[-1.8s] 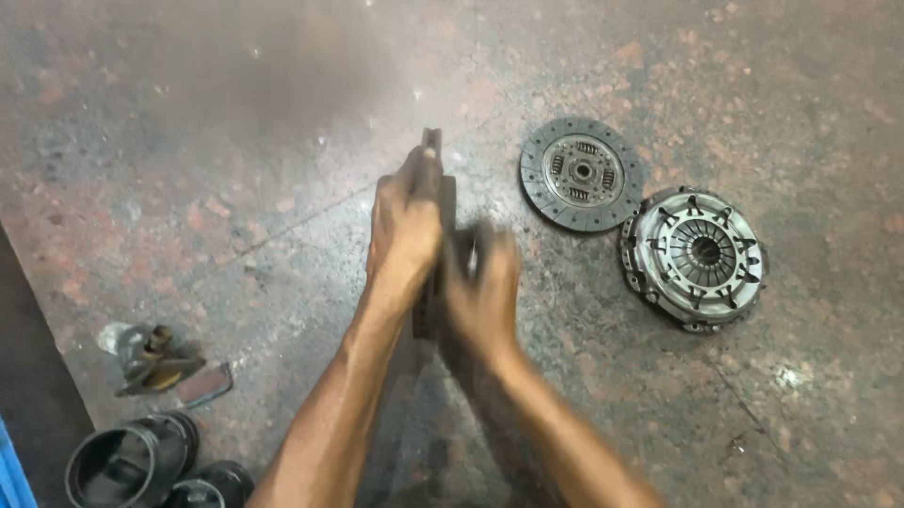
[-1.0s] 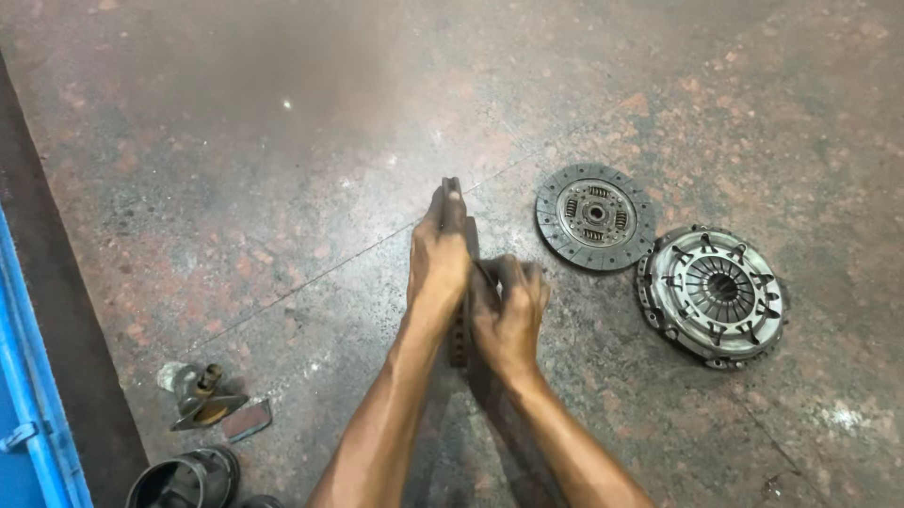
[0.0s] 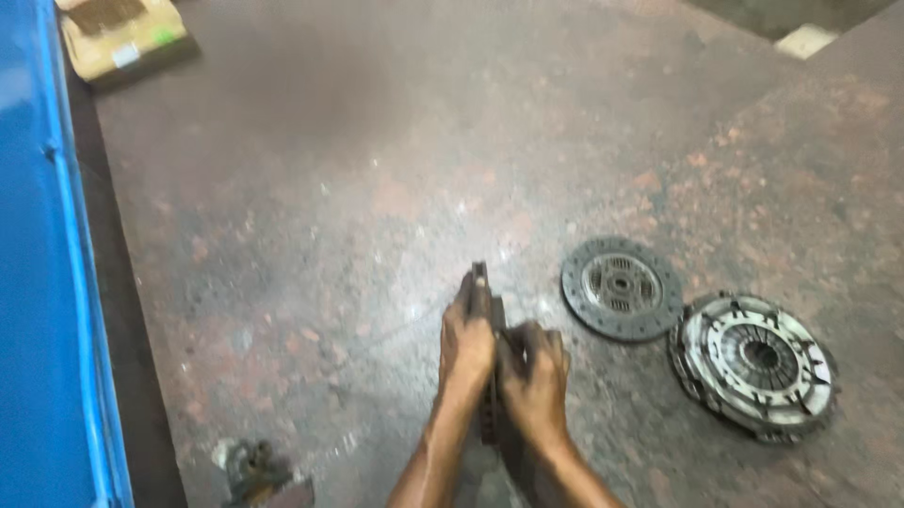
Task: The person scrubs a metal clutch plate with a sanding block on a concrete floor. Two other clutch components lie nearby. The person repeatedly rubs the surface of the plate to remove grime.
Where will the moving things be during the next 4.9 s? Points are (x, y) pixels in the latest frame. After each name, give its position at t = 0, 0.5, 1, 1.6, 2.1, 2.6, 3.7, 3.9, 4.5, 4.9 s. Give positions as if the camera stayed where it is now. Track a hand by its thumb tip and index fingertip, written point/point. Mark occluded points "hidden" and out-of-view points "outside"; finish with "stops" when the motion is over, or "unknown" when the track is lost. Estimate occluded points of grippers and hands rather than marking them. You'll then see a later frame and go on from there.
vented metal brake disc: (486, 353) (481, 350) (480, 358) (475, 349) (477, 342) stops
right hand: (497, 329)/(503, 326) (493, 322)/(503, 311) (489, 316)/(494, 315) (485, 299)/(491, 296) (499, 330)/(505, 323) (491, 301)/(497, 297) (495, 295)/(502, 293) (500, 319)/(507, 311) (497, 327)/(505, 320) (497, 320)/(503, 317)

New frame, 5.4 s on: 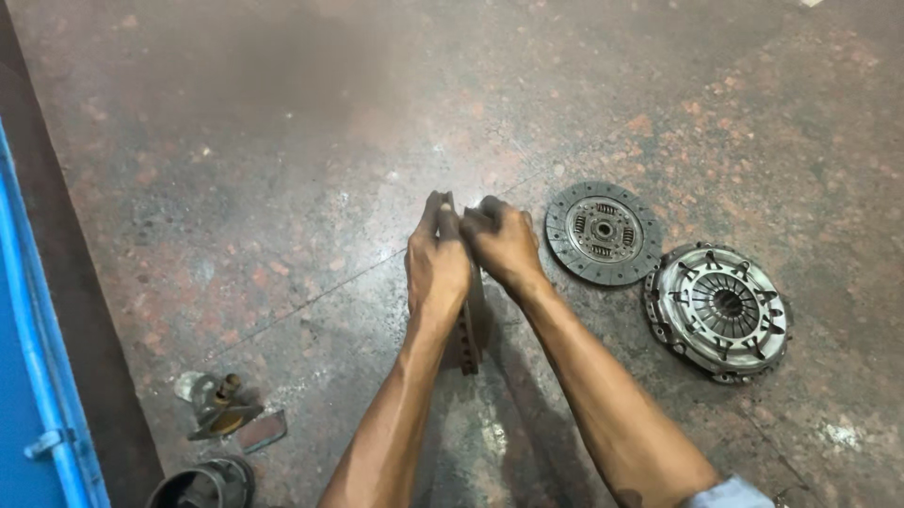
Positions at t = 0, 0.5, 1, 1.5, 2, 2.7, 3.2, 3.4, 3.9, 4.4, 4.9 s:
small reddish sanding block: hidden hidden hidden hidden hidden (512, 230) (491, 262) (484, 259) hidden hidden hidden
left hand: (444, 207)/(435, 195) (460, 287)/(454, 257) (445, 239)/(463, 250) (437, 234)/(453, 256) (425, 219)/(438, 231) (426, 224)/(446, 241) (429, 219)/(459, 244) (446, 221)/(456, 227) (448, 229)/(456, 225) (444, 217)/(461, 227) (443, 235)/(443, 215)
right hand: (467, 234)/(476, 235) (469, 223)/(478, 227) (476, 278)/(483, 271) (460, 243)/(470, 248) (460, 278)/(469, 279) (491, 227)/(490, 229) (498, 263)/(488, 240) (479, 265)/(476, 256) (469, 231)/(482, 241) (476, 262)/(489, 272) (464, 237)/(478, 252)

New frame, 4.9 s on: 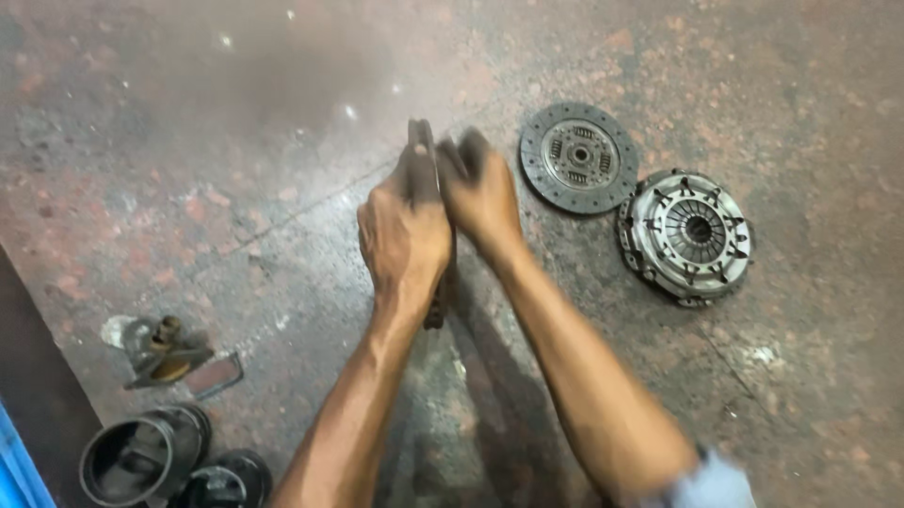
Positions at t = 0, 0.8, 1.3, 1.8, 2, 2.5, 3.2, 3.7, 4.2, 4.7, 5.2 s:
vented metal brake disc: (432, 223) (433, 235) (427, 225) (427, 239) (431, 232) (426, 232) (418, 235) (435, 220) (415, 245) (416, 247) (421, 227)
left hand: (416, 163)/(415, 140) (424, 169)/(426, 158) (411, 165)/(412, 142) (408, 171)/(423, 174) (409, 172)/(420, 172) (413, 185)/(414, 173) (408, 183)/(427, 193) (432, 246)/(433, 241) (392, 164)/(410, 216) (400, 155)/(409, 216) (421, 202)/(428, 225)
right hand: (438, 166)/(453, 185) (436, 158)/(450, 171) (439, 198)/(450, 206) (436, 191)/(452, 196) (434, 181)/(451, 186) (439, 201)/(455, 192) (441, 223)/(452, 218) (446, 179)/(453, 190) (428, 231)/(433, 207) (429, 218)/(436, 193) (433, 178)/(435, 160)

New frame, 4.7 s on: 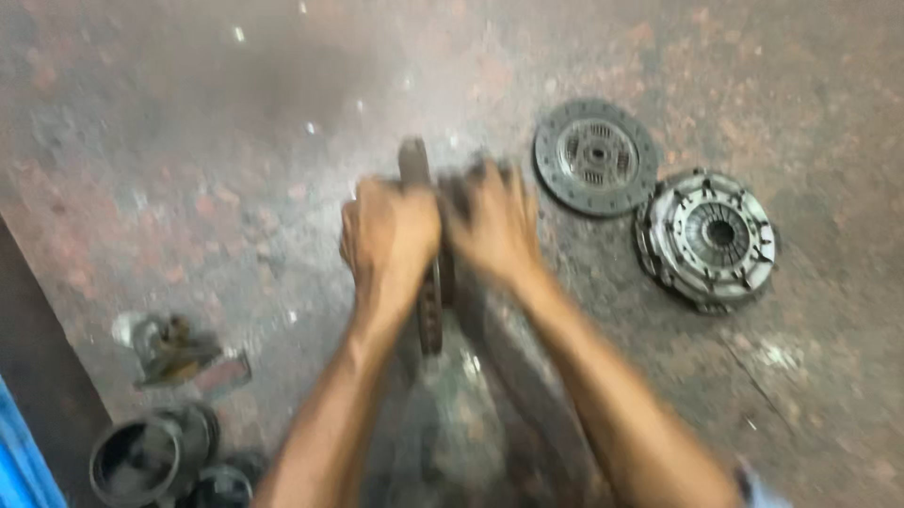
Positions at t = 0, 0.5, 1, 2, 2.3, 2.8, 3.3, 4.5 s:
vented metal brake disc: (427, 246) (433, 225) (403, 196) (419, 231) (411, 233) (423, 231) (414, 227) (435, 240)
left hand: (412, 150)/(420, 214) (433, 200)/(440, 223) (402, 192)/(414, 203) (407, 169)/(409, 202) (410, 179)/(386, 144) (414, 166)/(391, 122) (412, 165)/(390, 114) (411, 170)/(390, 127)
right hand: (441, 214)/(449, 189) (446, 173)/(448, 154) (435, 161)/(433, 170) (422, 183)/(435, 176) (436, 230)/(443, 225) (437, 183)/(439, 178) (435, 210)/(438, 190) (446, 209)/(447, 195)

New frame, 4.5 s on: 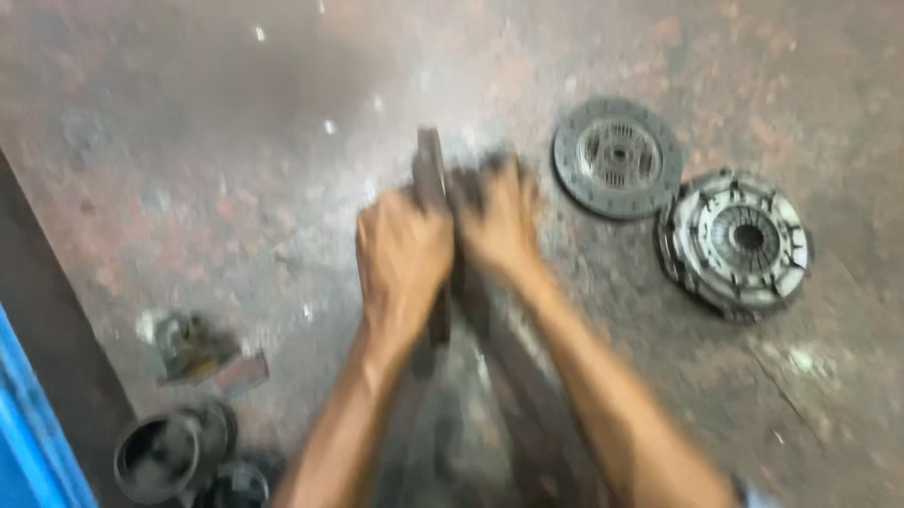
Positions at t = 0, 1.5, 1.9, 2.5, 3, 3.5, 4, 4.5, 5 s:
left hand: (415, 161)/(395, 117) (428, 146)/(424, 121) (425, 135)/(425, 116) (434, 139)/(433, 119) (432, 142)/(431, 122) (432, 152)/(431, 127) (424, 135)/(429, 120) (422, 135)/(423, 118) (416, 155)/(419, 130)
right hand: (452, 201)/(454, 188) (446, 178)/(451, 153) (447, 173)/(450, 154) (459, 194)/(464, 178) (455, 179)/(461, 165) (463, 215)/(468, 196) (453, 176)/(455, 156) (454, 223)/(456, 192) (437, 168)/(442, 170)

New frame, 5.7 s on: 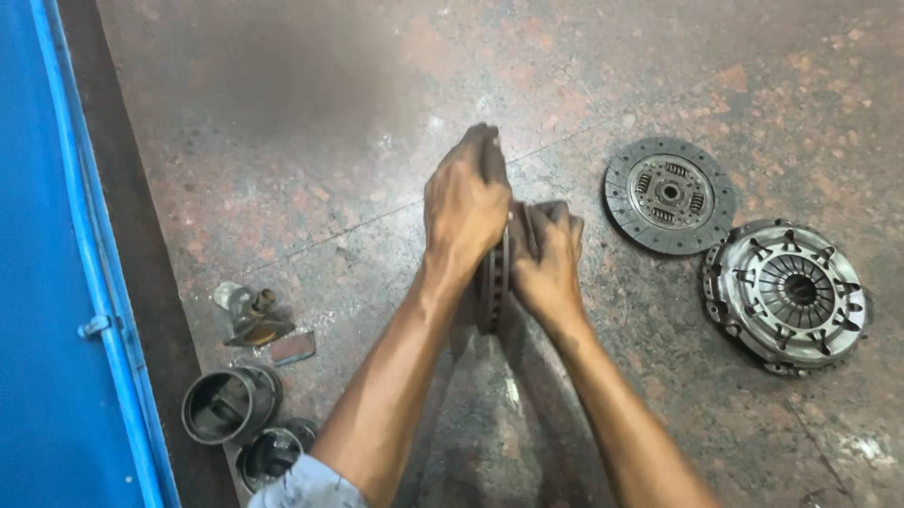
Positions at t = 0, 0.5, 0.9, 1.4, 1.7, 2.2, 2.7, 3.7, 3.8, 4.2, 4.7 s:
vented metal brake disc: (494, 247) (502, 218) (498, 213) (501, 212) (506, 205) (510, 211) (505, 207) (503, 212) (505, 208) (511, 198) (508, 212)
left hand: (490, 147)/(490, 128) (513, 212)/(497, 165) (499, 210)/(499, 164) (499, 221)/(504, 173) (494, 215)/(500, 169) (498, 199)/(502, 160) (496, 202)/(501, 162) (493, 208)/(500, 167) (494, 206)/(502, 165) (506, 194)/(516, 149) (503, 203)/(510, 156)
right hand: (513, 228)/(513, 213) (510, 222)/(515, 206) (502, 185)/(506, 174) (496, 216)/(501, 199) (491, 220)/(494, 206) (494, 199)/(499, 181) (490, 203)/(497, 180) (491, 202)/(496, 189) (489, 230)/(496, 213) (506, 195)/(510, 181) (508, 188)/(516, 175)

